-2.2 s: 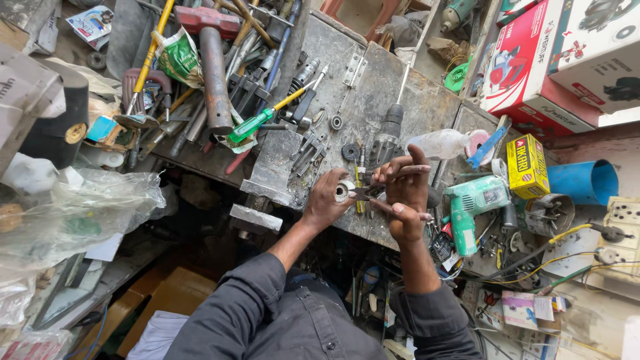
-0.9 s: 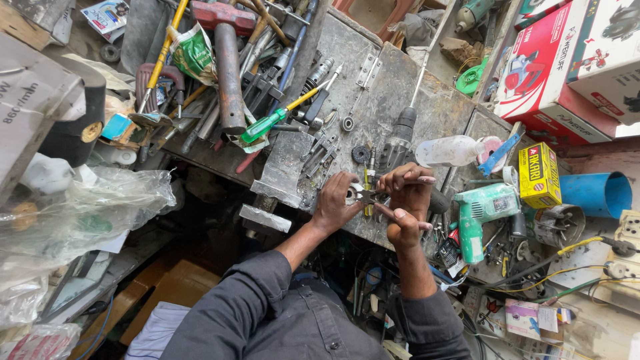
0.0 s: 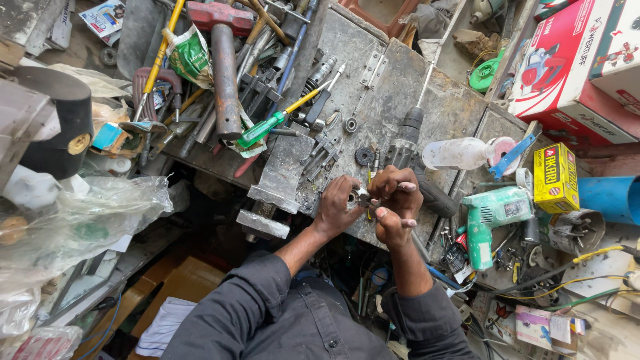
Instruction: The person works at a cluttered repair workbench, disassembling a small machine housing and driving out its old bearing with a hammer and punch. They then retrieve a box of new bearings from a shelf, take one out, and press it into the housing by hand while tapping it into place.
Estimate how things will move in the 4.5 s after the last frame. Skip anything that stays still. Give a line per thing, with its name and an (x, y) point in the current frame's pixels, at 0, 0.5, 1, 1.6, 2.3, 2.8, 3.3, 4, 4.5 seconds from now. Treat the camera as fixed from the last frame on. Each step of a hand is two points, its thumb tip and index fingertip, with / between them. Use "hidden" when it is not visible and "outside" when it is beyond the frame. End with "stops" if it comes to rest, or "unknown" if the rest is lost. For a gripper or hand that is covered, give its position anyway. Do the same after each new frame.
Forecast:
pink-handled pliers: (385, 201) (389, 213) (392, 222) (397, 214) (387, 213) (387, 219) (389, 219) (404, 216) (410, 220)
metal gear housing: (355, 198) (355, 202) (360, 204) (364, 202) (360, 202) (365, 204) (367, 203) (360, 195) (351, 200)
left hand: (378, 201)/(360, 183) (376, 210)/(360, 192) (382, 209)/(365, 190) (382, 203)/(366, 187) (375, 193)/(363, 188) (377, 205)/(362, 199) (374, 202)/(363, 197) (374, 203)/(365, 181) (352, 192)/(349, 188)
right hand: (381, 209)/(390, 190) (387, 226)/(405, 170) (385, 246)/(438, 180) (388, 235)/(417, 186) (388, 222)/(403, 202) (378, 224)/(392, 206) (382, 227)/(399, 205) (398, 227)/(439, 177) (416, 234)/(459, 182)

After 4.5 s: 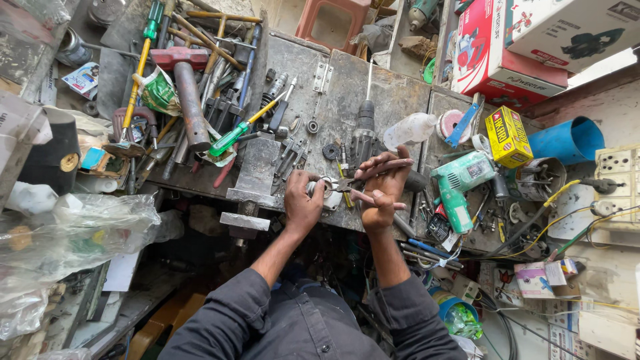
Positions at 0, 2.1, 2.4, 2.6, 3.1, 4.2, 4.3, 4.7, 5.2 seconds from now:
pink-handled pliers: (370, 185) (373, 169) (371, 168) (373, 174) (384, 175) (417, 167) (410, 169) (398, 166) (396, 184)
metal gear housing: (327, 192) (320, 191) (320, 191) (320, 191) (320, 191) (321, 182) (318, 183) (316, 180) (331, 178)
right hand: (376, 193)/(403, 144) (383, 174)/(410, 133) (379, 173)/(403, 130) (384, 179)/(409, 138) (406, 180)/(426, 146) (366, 187)/(423, 156) (355, 190)/(416, 155) (346, 200)/(405, 155) (339, 221)/(370, 164)

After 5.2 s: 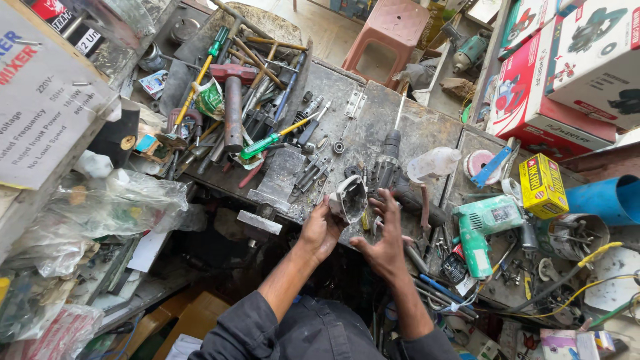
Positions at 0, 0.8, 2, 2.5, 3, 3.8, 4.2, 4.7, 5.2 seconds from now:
metal gear housing: (349, 199) (352, 194) (294, 159) (279, 168) (280, 166) (278, 171) stops
left hand: (327, 191)/(347, 186) (335, 213)/(331, 185) (266, 150)/(261, 127) (261, 157)/(263, 142) (266, 160)/(261, 139) (295, 189)/(274, 146) stops
right hand: (348, 239)/(388, 189) (372, 198)/(348, 185) (276, 179)/(296, 132) (270, 191)/(274, 139) (326, 172)/(339, 144) (399, 214)/(403, 205) (499, 252)/(502, 250) (451, 225)/(453, 219) (443, 219)/(447, 222)

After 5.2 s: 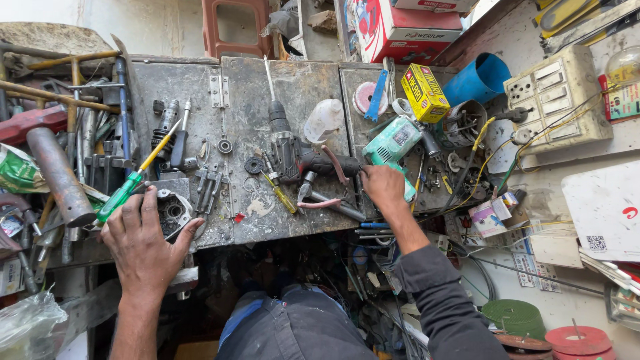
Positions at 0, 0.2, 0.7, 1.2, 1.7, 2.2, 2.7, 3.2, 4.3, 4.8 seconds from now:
metal gear housing: (172, 212) (172, 211) (172, 211) (172, 210) (172, 210) (167, 207) (143, 219) (158, 210) stops
thin steel punch: hidden hidden (362, 159) (369, 151) (379, 144) (243, 181) (161, 212) (170, 218) (159, 207) (154, 207)
steel claw hammer: (325, 200) (325, 200) (325, 200) (325, 200) (325, 200) (325, 200) (325, 200) (325, 200) (309, 205) (295, 211)
right hand: (359, 169)/(364, 170) (357, 168)/(366, 169) (355, 162)/(362, 158) (359, 151)/(364, 145) (373, 146)/(378, 138) (264, 178)/(267, 166) (175, 212)/(165, 205) (185, 226)/(178, 210) (308, 220)/(319, 209) (296, 227)/(300, 230)

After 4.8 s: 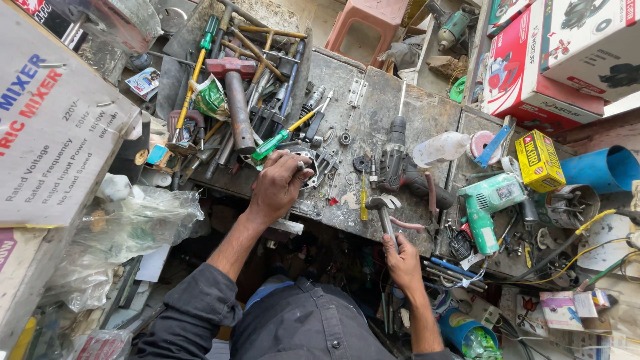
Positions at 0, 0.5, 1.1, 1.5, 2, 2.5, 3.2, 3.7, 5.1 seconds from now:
thin steel punch: (301, 165) (305, 168) (307, 165) (308, 163) (304, 162) (299, 163) (310, 162) (309, 163) (273, 155)
steel claw hammer: (386, 219) (390, 214) (358, 168) (372, 162) (340, 168) (391, 165) (360, 170) (362, 165) (321, 132)
left hand: (311, 170)/(306, 163) (312, 172)/(308, 165) (314, 168)/(308, 166) (313, 167)/(311, 160) (315, 170)/(310, 167) (309, 168)/(302, 162) (315, 166)/(312, 158) (312, 166)/(311, 163) (278, 158)/(274, 152)
right hand: (384, 233)/(382, 238) (390, 238)/(380, 232) (371, 200)/(368, 167) (371, 187)/(367, 155) (364, 190)/(356, 162) (407, 193)/(402, 177) (384, 198)/(380, 171) (382, 192)/(379, 163) (310, 156)/(315, 147)

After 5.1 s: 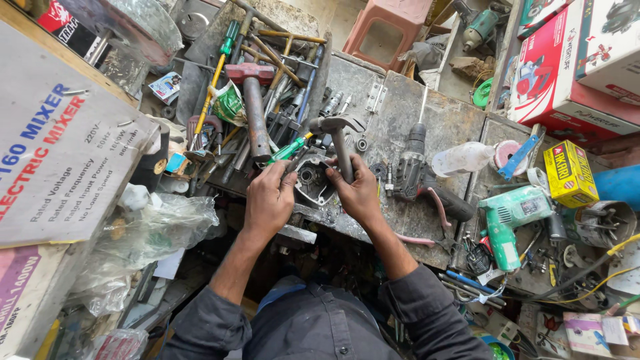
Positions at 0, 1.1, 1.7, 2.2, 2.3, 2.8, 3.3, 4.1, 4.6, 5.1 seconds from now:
metal gear housing: (313, 180) (324, 175) stops
thin steel punch: (289, 167) (305, 167) (314, 174) (318, 168) (320, 168) (319, 168) (309, 169) (320, 169) stops
steel claw hammer: (339, 142) (373, 137) (377, 156) (357, 180) (409, 173) (394, 177) (394, 182) (439, 195) (400, 190) (367, 172)
left hand: (294, 170)/(290, 163) (313, 171)/(308, 164) (314, 178)/(316, 167) (312, 177)/(320, 164) (316, 174)/(321, 164) (318, 173)/(319, 163) (312, 173)/(312, 165) (314, 176)/(319, 165) stops
right hand: (327, 167)/(332, 158) (355, 160)/(358, 154) (382, 188)/(376, 173) (377, 211)/(376, 178) (421, 211)/(420, 184) (409, 218)/(414, 186) (405, 217)/(404, 190) (406, 213)/(406, 202) (391, 215)/(391, 200) (383, 206)/(384, 178)

